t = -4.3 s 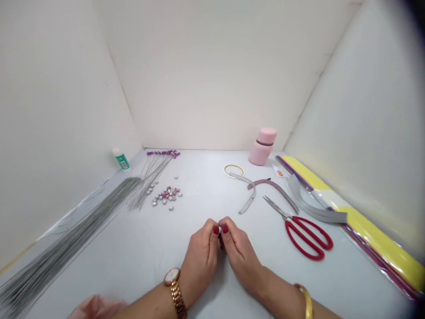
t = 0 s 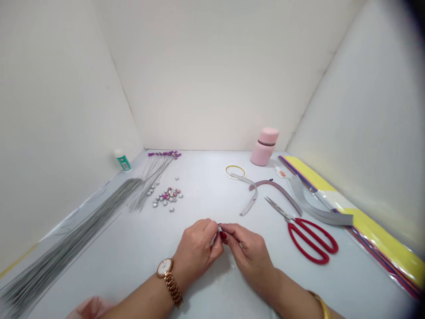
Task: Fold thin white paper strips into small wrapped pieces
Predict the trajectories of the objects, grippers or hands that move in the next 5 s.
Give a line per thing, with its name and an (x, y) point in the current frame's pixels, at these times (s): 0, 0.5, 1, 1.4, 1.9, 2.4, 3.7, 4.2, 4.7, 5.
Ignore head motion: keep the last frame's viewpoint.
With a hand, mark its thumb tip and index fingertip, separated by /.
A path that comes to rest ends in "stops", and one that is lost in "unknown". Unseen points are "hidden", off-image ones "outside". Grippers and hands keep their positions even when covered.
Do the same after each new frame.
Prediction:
left hand: (217, 233)/(216, 243) (217, 231)/(221, 238) (217, 233)/(221, 237) (215, 234)/(215, 243) (217, 233)/(220, 240) (218, 232)/(225, 230) (217, 233)/(220, 241) (216, 232)/(220, 237) (217, 232)/(224, 227) (217, 232)/(224, 225)
right hand: (227, 235)/(216, 231) (229, 233)/(218, 222) (229, 230)/(221, 222) (228, 233)/(219, 228) (228, 231)/(217, 221) (231, 230)/(221, 223) (229, 232)/(217, 229) (228, 232)/(217, 225) (231, 230)/(220, 222) (232, 230)/(222, 222)

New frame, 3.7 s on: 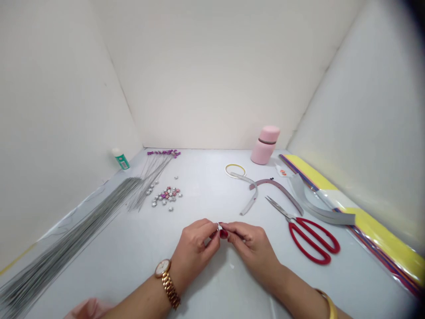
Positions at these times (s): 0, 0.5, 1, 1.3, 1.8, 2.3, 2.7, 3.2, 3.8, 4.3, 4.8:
left hand: (217, 233)/(220, 241) (216, 232)/(220, 237) (217, 232)/(223, 227) (217, 232)/(224, 225) (217, 234)/(219, 242) (216, 229)/(218, 241) (217, 232)/(224, 232) (217, 232)/(223, 230) (216, 232)/(218, 239) (216, 231)/(222, 233) (218, 231)/(222, 232)
right hand: (228, 232)/(216, 229) (228, 232)/(217, 225) (231, 230)/(220, 222) (232, 230)/(222, 222) (230, 234)/(219, 228) (228, 230)/(217, 224) (229, 229)/(218, 220) (230, 230)/(219, 224) (227, 232)/(217, 227) (229, 229)/(218, 223) (229, 230)/(221, 226)

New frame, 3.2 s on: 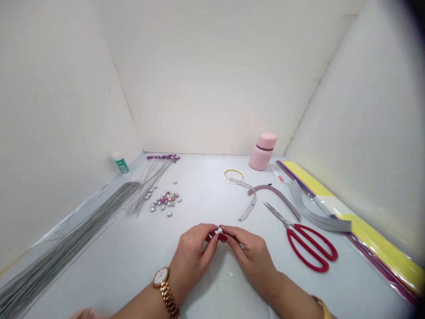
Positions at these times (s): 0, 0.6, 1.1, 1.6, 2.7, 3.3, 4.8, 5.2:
bundle of thin white paper strips: (254, 193) (254, 193) (254, 193) (254, 193) (254, 193) (254, 193) (247, 198) (216, 218)
left hand: (216, 238)/(221, 236) (215, 238)/(216, 245) (215, 237)/(220, 239) (217, 237)/(221, 238) (216, 236)/(222, 232) (215, 237)/(221, 233) (217, 242)/(226, 246) (215, 226)/(212, 216)
right hand: (229, 236)/(218, 230) (226, 238)/(216, 233) (228, 235)/(216, 229) (227, 236)/(219, 232) (222, 231)/(216, 236) (222, 234)/(224, 232) (248, 215)/(240, 207) (222, 240)/(216, 229)

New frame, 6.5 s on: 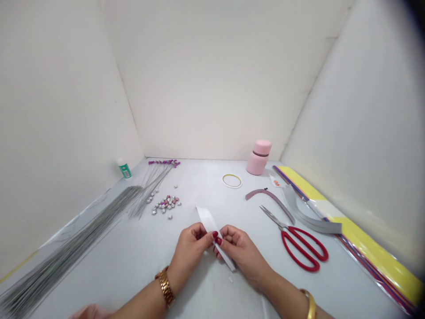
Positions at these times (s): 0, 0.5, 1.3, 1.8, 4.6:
bundle of thin white paper strips: (216, 239) (221, 236) (253, 199) (263, 195) (250, 218)
single white paper strip: hidden (209, 224) (200, 215) (200, 233) (235, 267)
left hand: (217, 231)/(212, 242) (216, 228)/(215, 244) (199, 218)/(197, 228) (201, 218)/(203, 221) (236, 273)/(231, 279)
right hand: (218, 235)/(218, 243) (219, 232)/(222, 237) (262, 200)/(260, 209) (263, 205)/(267, 211) (315, 302)/(298, 278)

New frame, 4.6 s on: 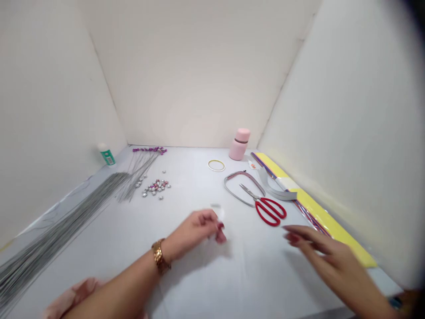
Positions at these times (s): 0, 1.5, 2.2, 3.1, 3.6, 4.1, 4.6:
single white paper strip: (221, 222) (208, 204) (215, 212) (209, 226) (217, 232) (220, 231) (223, 229)
left hand: (222, 224)/(218, 231) (202, 209)/(208, 208) (213, 216)/(216, 215) (205, 205)/(203, 214) (207, 208)/(205, 217) (209, 209)/(205, 219) (211, 209)/(211, 216)
right hand: (275, 238)/(265, 227) (216, 200)/(211, 206) (214, 206)/(216, 213) (208, 220)/(210, 226) (206, 216)/(209, 226) (209, 210)/(208, 223) (211, 208)/(211, 221)

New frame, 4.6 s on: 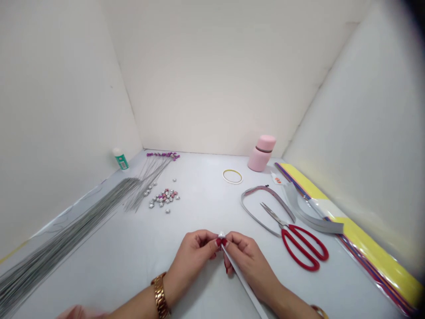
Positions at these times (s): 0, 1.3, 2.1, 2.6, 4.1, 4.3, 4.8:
single white paper strip: (238, 272) (216, 247) (224, 254) (240, 241) (228, 241) (230, 236) (231, 230)
left hand: (223, 239)/(223, 247) (212, 233)/(213, 240) (221, 246)/(222, 257) (223, 258)/(228, 267) (221, 252)/(226, 266) (222, 250)/(224, 264) (224, 246)/(226, 257)
right hand: (223, 237)/(223, 254) (216, 249)/(218, 268) (220, 243)/(221, 239) (257, 214)/(258, 220) (227, 233)/(229, 251) (228, 236)/(231, 253) (229, 234)/(232, 252)

